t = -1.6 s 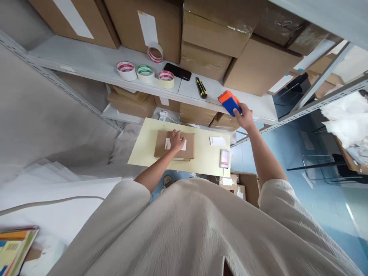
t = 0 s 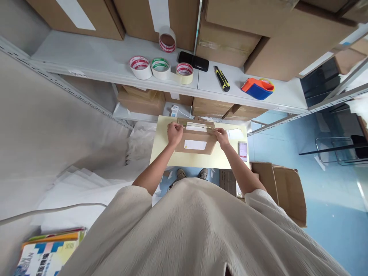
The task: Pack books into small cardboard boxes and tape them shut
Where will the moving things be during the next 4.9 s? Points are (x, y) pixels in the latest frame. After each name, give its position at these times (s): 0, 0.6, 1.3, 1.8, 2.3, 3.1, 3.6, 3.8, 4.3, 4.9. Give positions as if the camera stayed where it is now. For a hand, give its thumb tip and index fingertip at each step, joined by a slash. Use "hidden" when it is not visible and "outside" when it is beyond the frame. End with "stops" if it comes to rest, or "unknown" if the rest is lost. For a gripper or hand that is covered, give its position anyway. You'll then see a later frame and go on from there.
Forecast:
white adhesive label: (235, 134) (235, 134) (235, 134) (235, 134) (231, 133) (233, 133) (241, 132) (247, 132) (246, 134) (252, 130)
left hand: (180, 126)/(178, 126) (185, 134)/(184, 128) (195, 138)/(199, 132) (227, 137)/(233, 134) (225, 139)/(226, 136) (230, 135)/(229, 129) (239, 134)/(240, 130) (235, 137)/(237, 132) (236, 139)/(235, 131) (244, 132)/(245, 130)
right hand: (211, 129)/(214, 131) (208, 134)/(210, 130) (219, 131)/(216, 132) (238, 140)/(237, 139) (228, 134)/(233, 132) (231, 133)/(234, 134) (243, 128)/(245, 132) (251, 130)/(253, 133) (250, 134)/(254, 135) (257, 128)/(257, 133)

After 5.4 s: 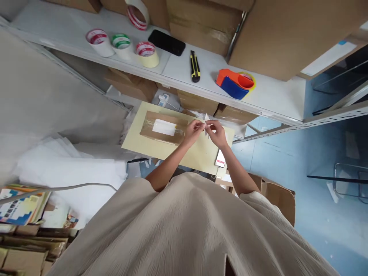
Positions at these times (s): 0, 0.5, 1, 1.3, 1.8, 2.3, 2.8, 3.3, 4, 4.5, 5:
white adhesive label: (206, 123) (161, 126) (139, 128) (134, 129) (133, 131) (126, 127) (118, 125) (133, 119) (148, 120) (162, 128) (166, 129)
white label backing paper: hidden hidden hidden hidden hidden (125, 129) (108, 129) (62, 132) hidden hidden hidden
left hand: (205, 123)/(202, 126) (158, 122)/(159, 127) (135, 123)/(139, 127) (132, 123)/(134, 126) (134, 127)/(133, 129) (125, 126)/(124, 129) (101, 128)/(98, 131) (90, 129)/(86, 127) (140, 115)/(139, 119) (154, 128)/(155, 121) (154, 129)/(160, 127)
right hand: (205, 125)/(204, 124) (156, 127)/(164, 125) (129, 126)/(143, 126) (122, 127)/(137, 126) (123, 127)/(137, 128) (120, 127)/(131, 129) (118, 121)/(129, 124) (129, 115)/(139, 117) (152, 126)/(159, 127) (167, 134)/(170, 135) (175, 136)/(175, 134)

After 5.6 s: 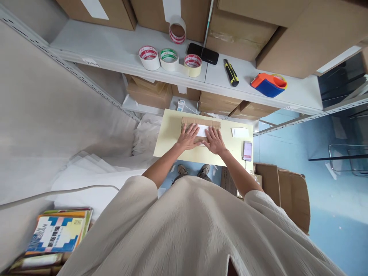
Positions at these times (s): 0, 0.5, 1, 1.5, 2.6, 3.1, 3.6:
small taped cardboard box: (201, 132) (200, 131) (205, 133) (260, 153) (277, 201) (277, 189) (277, 177)
white adhesive label: (202, 130) (202, 129) (206, 132) (260, 154) (275, 201) (273, 190) (269, 178)
left hand: (202, 142)/(201, 128) (188, 133)/(182, 123) (190, 139)/(187, 125) (241, 154)/(243, 140) (260, 192)/(265, 187) unknown
right hand: (203, 141)/(205, 129) (214, 136)/(221, 132) (213, 139)/(222, 136) (265, 165)/(275, 164) (277, 213)/(283, 219) (283, 201)/(287, 202) (279, 184)/(285, 182)

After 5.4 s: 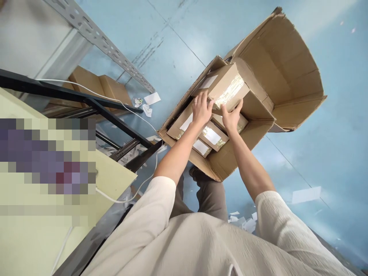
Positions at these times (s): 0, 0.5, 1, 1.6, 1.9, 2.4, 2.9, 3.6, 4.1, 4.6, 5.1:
small taped cardboard box: (225, 90) (223, 92) (210, 87) (216, 93) stops
left hand: (215, 96)/(209, 87) (210, 98)/(206, 89) (201, 101)/(193, 91) (214, 134)/(214, 117) (209, 159)/(215, 138) outside/(56, 252) outside outside outside outside outside

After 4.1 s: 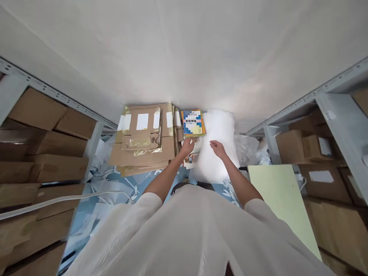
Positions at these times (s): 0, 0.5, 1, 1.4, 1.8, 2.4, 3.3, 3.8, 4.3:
blue, white and yellow book: (193, 123) (193, 122) (192, 125) (205, 131) (235, 152) (278, 199) (280, 210) (281, 209) (278, 207)
left hand: (194, 143)/(196, 139) (190, 134)/(188, 130) (189, 134)/(186, 132) (197, 139)/(194, 136) (220, 156)/(222, 152) (258, 190)/(261, 191) (267, 201)/(270, 201) (266, 203)/(270, 203) (265, 200)/(269, 199)
right hand: (210, 144)/(209, 144) (200, 131)/(199, 129) (200, 134)/(199, 133) (212, 139)/(211, 139) (239, 163)/(237, 164) (275, 211)/(273, 209) unknown

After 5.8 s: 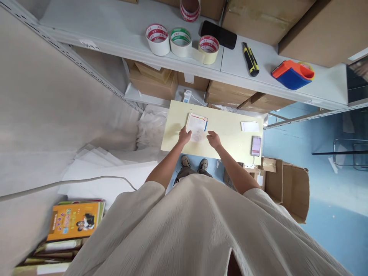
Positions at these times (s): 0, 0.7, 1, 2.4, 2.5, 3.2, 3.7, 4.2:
blue, white and yellow book: hidden (197, 128) (199, 128) (190, 129) (190, 129) (182, 118) (178, 115) (178, 114)
right hand: (205, 135)/(205, 131) (200, 137)/(204, 131) (201, 136)/(205, 131) (192, 134)/(193, 134) (194, 138)/(195, 136) (189, 140)/(185, 131) (186, 137)/(183, 127) (198, 142)/(196, 135)

